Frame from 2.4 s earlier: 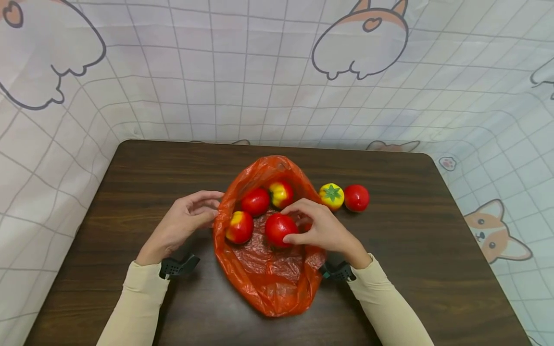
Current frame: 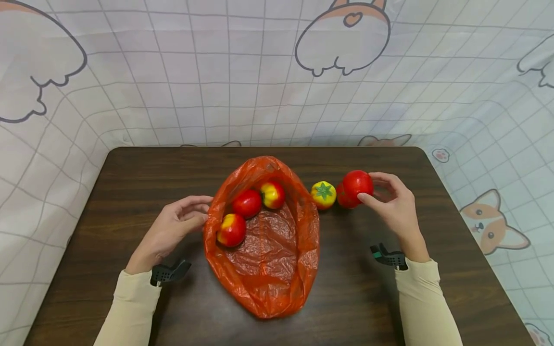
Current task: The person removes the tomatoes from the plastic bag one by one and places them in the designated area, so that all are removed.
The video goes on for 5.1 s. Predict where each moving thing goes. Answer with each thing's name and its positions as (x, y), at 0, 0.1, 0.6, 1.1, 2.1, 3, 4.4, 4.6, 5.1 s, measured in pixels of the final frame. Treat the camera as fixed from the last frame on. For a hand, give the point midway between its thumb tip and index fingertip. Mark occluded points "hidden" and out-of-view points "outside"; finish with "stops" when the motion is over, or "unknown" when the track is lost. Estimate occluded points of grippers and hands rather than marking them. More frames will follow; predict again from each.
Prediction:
red tomato: (357, 186) (362, 186) (373, 186) (376, 188) (374, 195) stops
right hand: (360, 183) (364, 183) (374, 184) (377, 186) (372, 192) (378, 189) (307, 190) (298, 190) (278, 193)

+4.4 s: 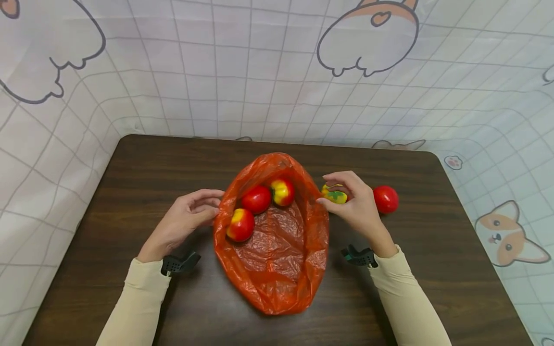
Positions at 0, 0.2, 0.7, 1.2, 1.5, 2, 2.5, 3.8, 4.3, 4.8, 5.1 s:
yellow-red tomato with green top: (282, 192) (282, 192) (282, 192) (280, 192) (282, 191) (282, 190) (282, 190) (292, 193) (300, 194) (314, 195) (322, 198)
right hand: (319, 190) (310, 190) (290, 192) (283, 190) (280, 190) (277, 189) (278, 190) (293, 195) (302, 196) (316, 198) (324, 200)

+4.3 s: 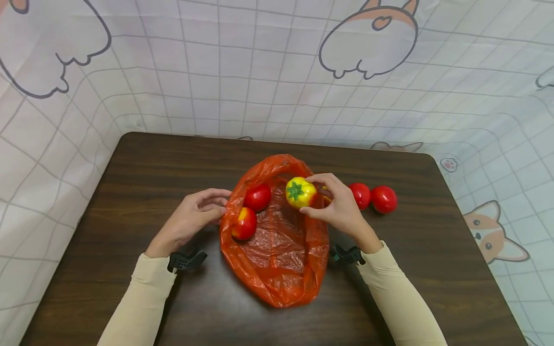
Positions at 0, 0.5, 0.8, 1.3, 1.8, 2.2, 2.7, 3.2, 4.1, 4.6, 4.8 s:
yellow-red tomato with green top: (300, 193) (315, 195) (323, 197) (332, 204) (338, 211) (339, 217) (342, 220) (340, 223) (345, 225) stops
right hand: (302, 195) (316, 197) (324, 199) (333, 205) (338, 212) (339, 217) (341, 221) (338, 223) (344, 222) (353, 215) (355, 212)

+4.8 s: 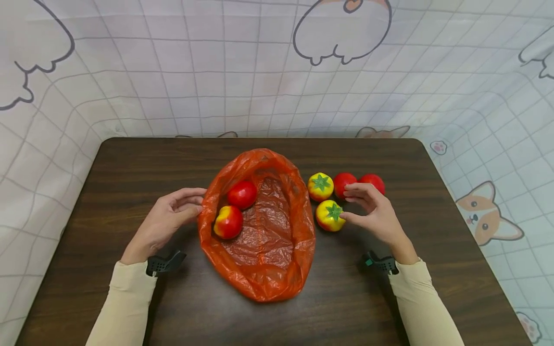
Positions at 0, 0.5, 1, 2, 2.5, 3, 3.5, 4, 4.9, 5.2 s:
right hand: (341, 201) (326, 192) (305, 183) (265, 181) (247, 185) (240, 189) (239, 189) (241, 190) (247, 194) (251, 194)

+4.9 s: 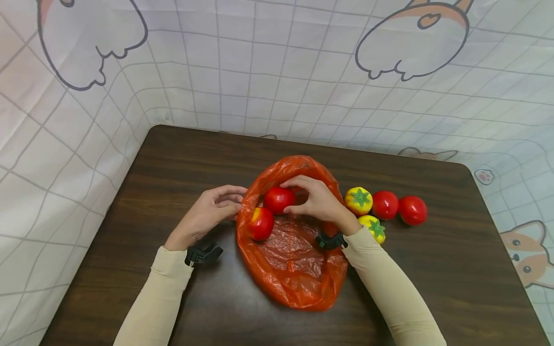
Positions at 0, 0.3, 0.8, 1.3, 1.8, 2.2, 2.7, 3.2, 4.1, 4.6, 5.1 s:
red tomato: (280, 200) (284, 201) (292, 203) (304, 204) (317, 204) (329, 199) (345, 197) (363, 199) (398, 215) (408, 228) (408, 234)
right hand: (282, 198) (287, 199) (296, 201) (307, 202) (320, 202) (331, 198) (346, 195) (364, 195) (394, 211) (403, 223) (402, 229)

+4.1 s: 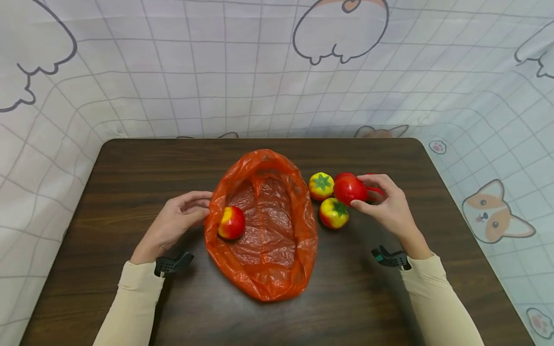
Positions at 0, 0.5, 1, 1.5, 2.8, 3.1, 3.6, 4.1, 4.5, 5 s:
red tomato: (351, 190) (362, 201) (363, 207) (359, 210) (353, 213) stops
right hand: (351, 189) (362, 198) (362, 204) (358, 207) (356, 199) (337, 192) (308, 187) (282, 187) (260, 192) (242, 202)

